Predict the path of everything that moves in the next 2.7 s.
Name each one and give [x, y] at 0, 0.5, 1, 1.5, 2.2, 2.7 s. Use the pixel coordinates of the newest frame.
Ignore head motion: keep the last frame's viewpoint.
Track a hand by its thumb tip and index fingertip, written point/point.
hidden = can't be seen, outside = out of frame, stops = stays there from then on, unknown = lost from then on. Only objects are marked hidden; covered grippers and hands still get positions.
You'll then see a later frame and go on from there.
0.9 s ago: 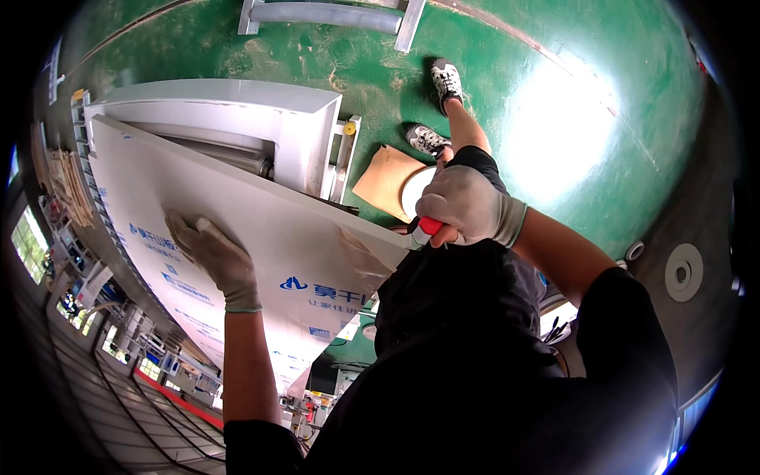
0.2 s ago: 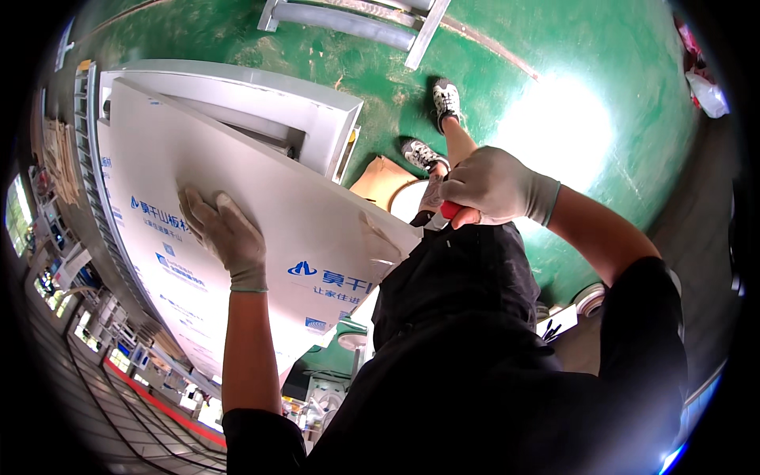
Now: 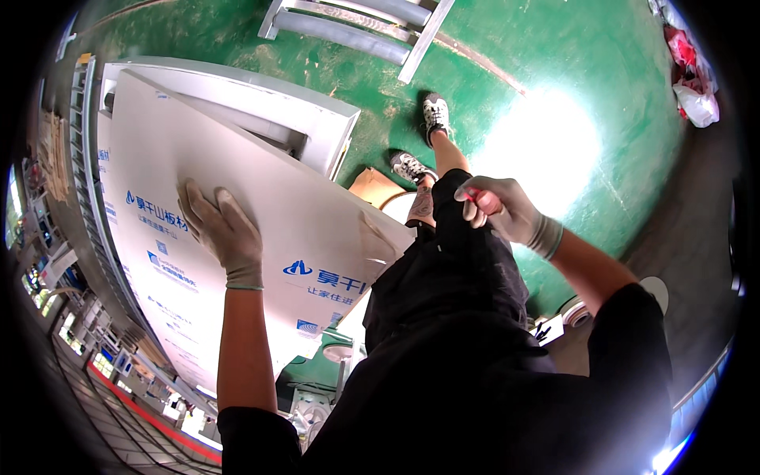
red utility knife: [479, 199] [491, 222] [428, 213] [273, 269] hidden hidden
large white board with blue logos: [228, 240] [228, 240] [228, 240] [228, 240] [209, 235] [207, 228]
left hand: [222, 192]/[190, 180] [221, 185]/[190, 174] [221, 184]/[190, 174] [164, 233]/[169, 210] [252, 108]/[186, 125] [253, 136]/[185, 137]
right hand: [480, 192]/[462, 201] [501, 217]/[474, 199] [429, 242]/[410, 249] [421, 208]/[428, 223] [423, 220]/[440, 237] [423, 238]/[440, 256]

